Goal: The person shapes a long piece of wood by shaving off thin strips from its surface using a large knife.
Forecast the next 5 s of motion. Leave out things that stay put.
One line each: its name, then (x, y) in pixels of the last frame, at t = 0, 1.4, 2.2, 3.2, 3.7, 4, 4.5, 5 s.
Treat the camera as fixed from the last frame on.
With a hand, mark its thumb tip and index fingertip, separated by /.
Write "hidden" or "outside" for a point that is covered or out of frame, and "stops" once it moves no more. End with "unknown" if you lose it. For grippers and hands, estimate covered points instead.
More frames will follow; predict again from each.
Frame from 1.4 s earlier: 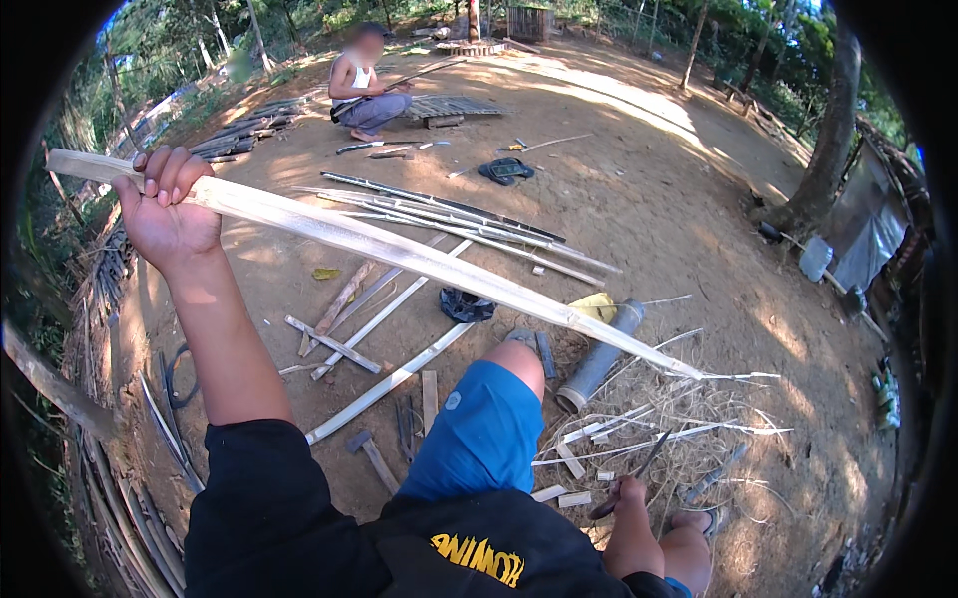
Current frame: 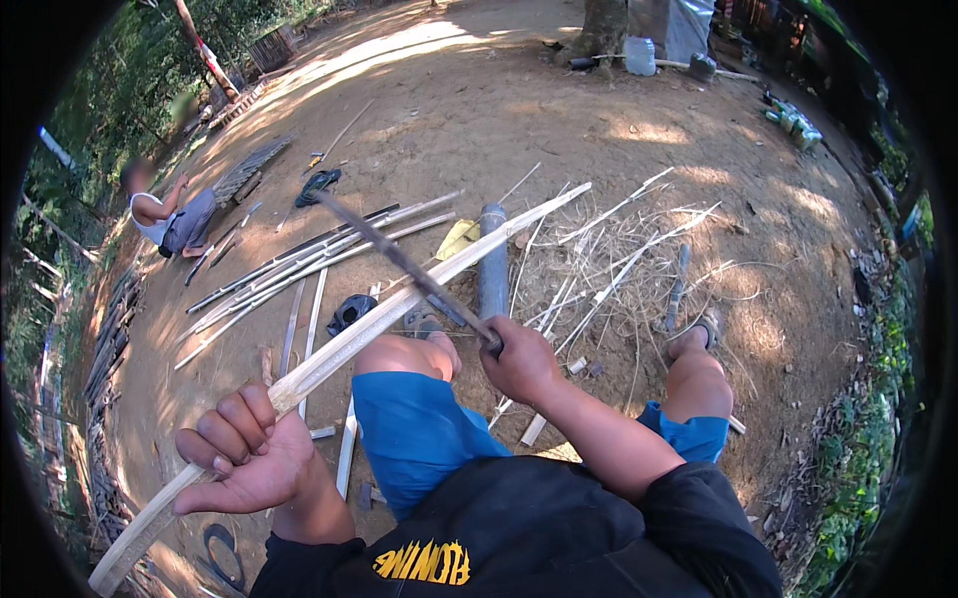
long pale bamboo slat: (359, 335) (389, 311) (313, 305) (392, 346) (397, 360) (399, 356) (418, 324) (437, 256)
large dark-bladed knife: (412, 271) (398, 298) (444, 243) (441, 270) (429, 280) (453, 275) (495, 250) (493, 232)
left hand: (180, 510)/(228, 463) (180, 493)/(235, 470) (119, 484)/(109, 379) (243, 484)/(296, 444) (264, 509)/(311, 465) (260, 510)/(309, 464) (242, 491)/(293, 458) (171, 379)/(219, 377)
right hand: (485, 351)/(492, 331) (488, 334)/(489, 322) (491, 327)/(498, 310) (487, 351)/(491, 336) (504, 356)/(506, 341) (516, 347)/(516, 330) (538, 313)/(540, 304) (548, 283)/(545, 277)

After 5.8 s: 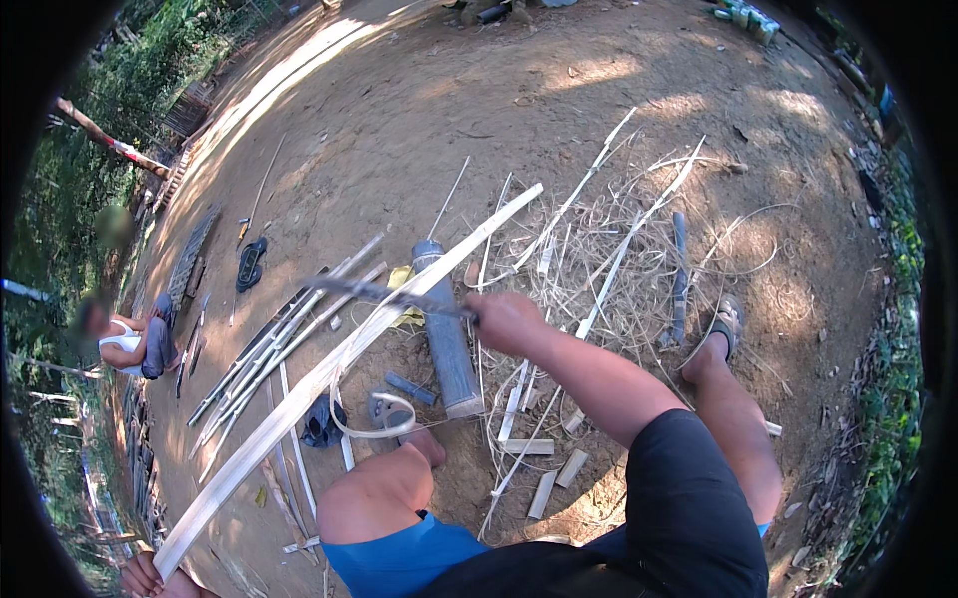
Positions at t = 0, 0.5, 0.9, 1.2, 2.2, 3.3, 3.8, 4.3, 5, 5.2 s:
long pale bamboo slat: (344, 353) (350, 340) (250, 425) (160, 502) (151, 535) (341, 403) (353, 382) (354, 385) (317, 420) (311, 444)
large dark-bladed knife: (392, 296) (489, 230) (472, 242) (475, 318) (470, 338) (476, 336) (447, 335) (493, 335) (558, 319) (446, 357)
right hand: (485, 322)/(480, 318) (541, 268)/(537, 261) (531, 277)/(532, 271) (534, 352)/(536, 342) (521, 395)/(528, 377) (532, 388)/(526, 380) (520, 378)/(509, 372) (547, 369)/(546, 363) (571, 377)/(576, 376) (505, 416)/(507, 407)

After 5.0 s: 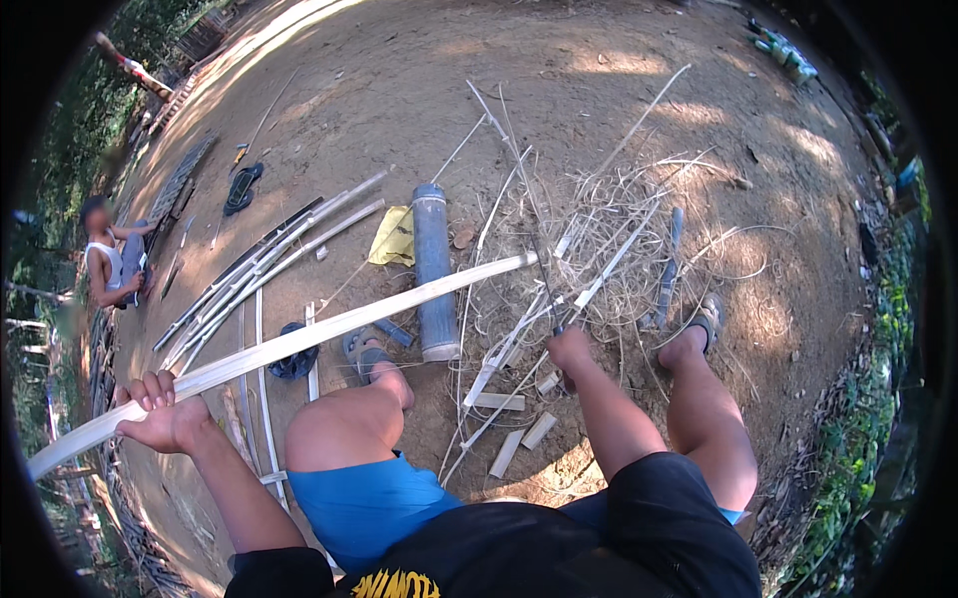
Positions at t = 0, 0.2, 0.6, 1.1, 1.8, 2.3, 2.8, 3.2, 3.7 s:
long pale bamboo slat: (296, 342) (289, 365) (300, 400) (183, 489) (308, 372) (168, 449) (103, 488) (159, 432) (123, 369)
large dark-bladed knife: (546, 281) (435, 297) (442, 300) (491, 285) (559, 292) (568, 315) (615, 263) (628, 228) (616, 207)
left hand: (113, 426)/(126, 383) (123, 457)/(134, 409) (149, 509)/(153, 462) (161, 516)/(160, 471) (136, 476)/(143, 435) (158, 470)/(158, 426) (139, 492)/(145, 443) (228, 337)/(260, 326) (265, 259)/(310, 242)
right hand: (551, 340)/(556, 341) (486, 365)/(488, 356) (487, 365)/(487, 357) (520, 338)/(523, 329) (576, 343)/(582, 340) (558, 371)/(562, 377) (606, 320)/(612, 321) (613, 309)/(619, 321) (609, 306)/(609, 314)

